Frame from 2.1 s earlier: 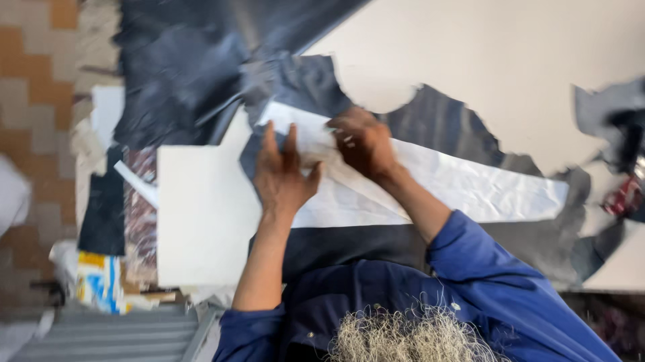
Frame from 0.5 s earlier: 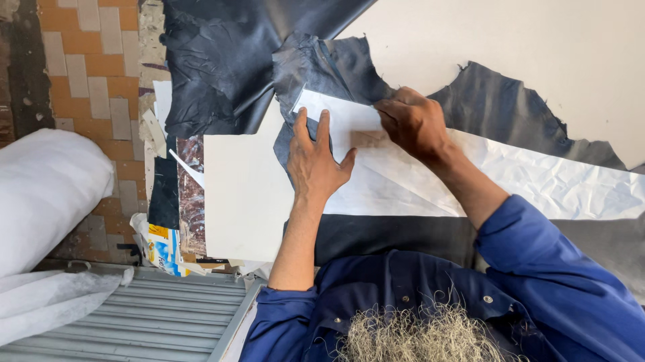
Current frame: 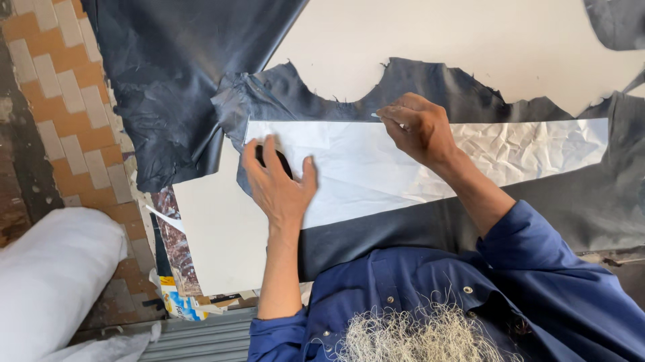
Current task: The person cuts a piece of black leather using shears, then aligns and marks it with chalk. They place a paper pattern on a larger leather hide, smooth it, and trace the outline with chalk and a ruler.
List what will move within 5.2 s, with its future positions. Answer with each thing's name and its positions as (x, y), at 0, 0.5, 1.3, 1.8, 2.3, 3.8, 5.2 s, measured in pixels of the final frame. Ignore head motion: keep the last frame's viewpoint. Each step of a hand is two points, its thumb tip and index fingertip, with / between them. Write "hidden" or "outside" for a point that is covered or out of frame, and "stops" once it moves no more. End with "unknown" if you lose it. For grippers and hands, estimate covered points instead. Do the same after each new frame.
white paper pattern: (413, 163) (413, 163) (413, 163) (413, 163) (413, 163) (427, 162) (411, 162)
pale blue tailor's chalk: (376, 116) (384, 122) (467, 124) (520, 130) (527, 128) hidden hidden
left hand: (314, 161)/(282, 138) (407, 180)/(407, 155) (405, 180)/(414, 151) (405, 181)/(412, 152) (404, 181)/(410, 153) (406, 180)/(408, 143) (406, 183)/(406, 148)
right hand: (387, 116)/(382, 112) (394, 124)/(389, 118) (473, 129)/(469, 122) (526, 132)/(524, 127) (535, 129)/(534, 125) (587, 133)/(596, 142) (588, 143)/(593, 151)

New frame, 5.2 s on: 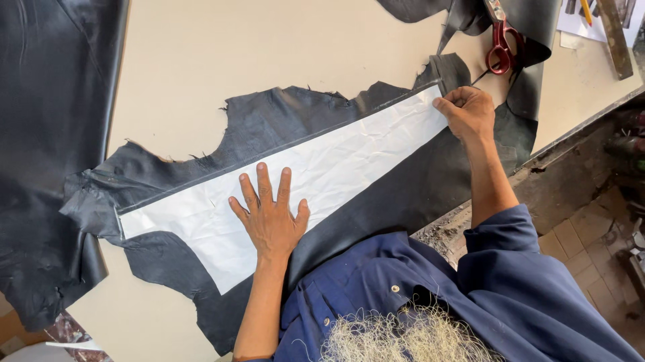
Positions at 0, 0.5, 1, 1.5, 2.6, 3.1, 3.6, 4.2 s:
white paper pattern: (294, 181) (298, 182) (310, 176) (294, 179) (289, 184) (304, 179) (309, 174) (301, 178)
left hand: (303, 200)/(287, 169) (302, 199)/(286, 169) (301, 200)/(285, 168) (304, 199)/(288, 169) (306, 198)/(290, 169) (304, 199)/(287, 166) (305, 197)/(285, 163) (193, 196)/(158, 192)
right hand: (438, 101)/(445, 105) (437, 100)/(442, 100) (428, 96)/(432, 95) (398, 118)/(403, 109) (438, 98)/(445, 104) (435, 100)/(445, 98) (423, 106)/(431, 117) (421, 105)/(432, 115)

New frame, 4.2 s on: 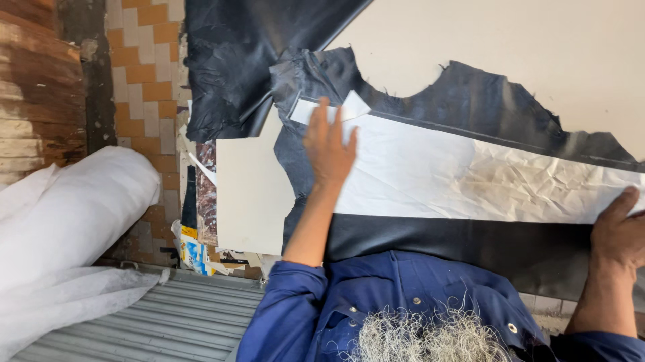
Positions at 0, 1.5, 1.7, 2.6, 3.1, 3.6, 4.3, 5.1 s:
white paper pattern: (453, 176) (453, 180) (453, 176) (444, 159) stops
pale blue tailor's chalk: hidden hidden hidden hidden hidden hidden (348, 123) (309, 117)
left hand: (357, 128)/(340, 106) (313, 116)/(307, 107) (337, 126)/(323, 111) (359, 135)/(337, 116) (360, 136)/(333, 111) (361, 136)/(335, 112) (335, 106)/(336, 104) (326, 104)/(338, 94)
right hand: (627, 193)/(625, 210) (635, 206)/outside outside (315, 113)/(303, 110) (326, 92)/(316, 92) (324, 85)/(315, 86) (356, 127)/(350, 119) (313, 121)/(307, 114)

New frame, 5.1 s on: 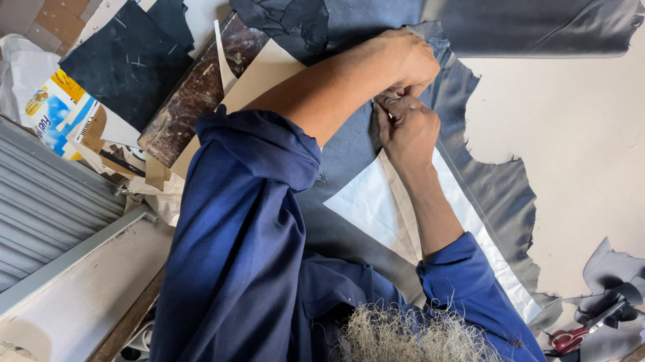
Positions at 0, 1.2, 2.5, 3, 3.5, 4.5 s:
pale blue tailor's chalk: (379, 103) hidden hidden hidden (374, 260) hidden
left hand: (387, 95)/(404, 97) (399, 113)/(397, 96) (425, 106)/(421, 107) (425, 101)/(415, 97) (395, 151)/(404, 152) (383, 181)/(385, 190)
right hand: (379, 109)/(380, 98) (383, 167)/(378, 168) (377, 169)/(371, 171) (336, 200)/(341, 203) (382, 261)/(376, 253) (330, 222)/(331, 215)

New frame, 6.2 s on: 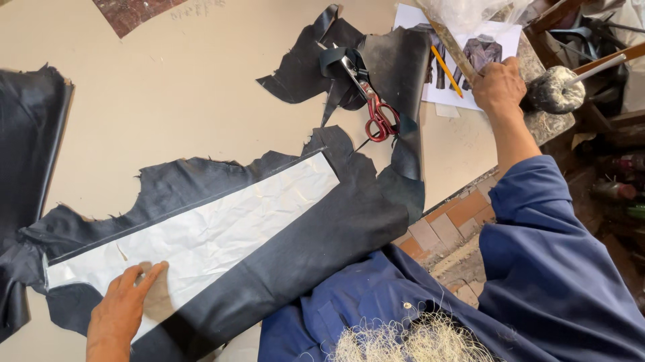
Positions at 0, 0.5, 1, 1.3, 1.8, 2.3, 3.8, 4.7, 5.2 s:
long curved wooden ruler: (450, 45) (419, 118) (377, 213) (198, 323) (221, 322) (200, 312) (213, 283) (203, 291) (225, 278)
left hand: (131, 302)/(164, 262) (140, 287)/(160, 258) (178, 268)/(170, 244) (281, 275)/(274, 244) outside/(177, 343) (158, 353)/(138, 352) (153, 349)/(143, 350) (159, 345)/(151, 345) (171, 335)/(164, 337)

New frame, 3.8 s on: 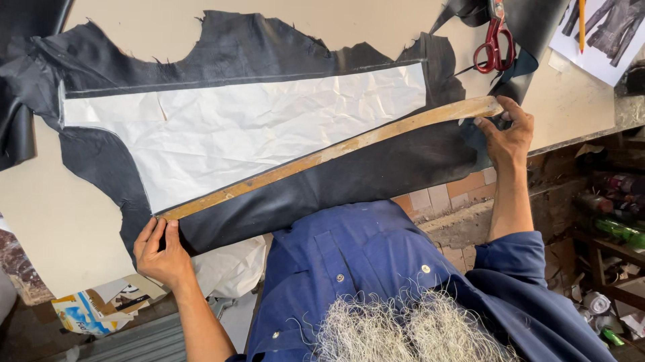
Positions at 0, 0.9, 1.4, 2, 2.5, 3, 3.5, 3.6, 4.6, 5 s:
pale blue tailor's chalk: hidden hidden hidden hidden hidden hidden (403, 154) (360, 154) hidden hidden
long curved wooden ruler: (333, 152) (344, 149) (346, 150) (353, 148) (356, 145) (356, 143) (357, 140) (354, 141) (335, 147) (339, 146)
left hand: (173, 221)/(161, 219) (181, 218)/(172, 217) (195, 212)/(186, 212) (193, 215)/(185, 214) (192, 214)/(183, 216) (197, 213)/(188, 212) (294, 200)/(281, 176) (297, 200)/(279, 174) (306, 195)/(293, 182) (305, 195)/(289, 176)
right hand: (473, 122)/(498, 95) (469, 117)/(473, 104) unknown

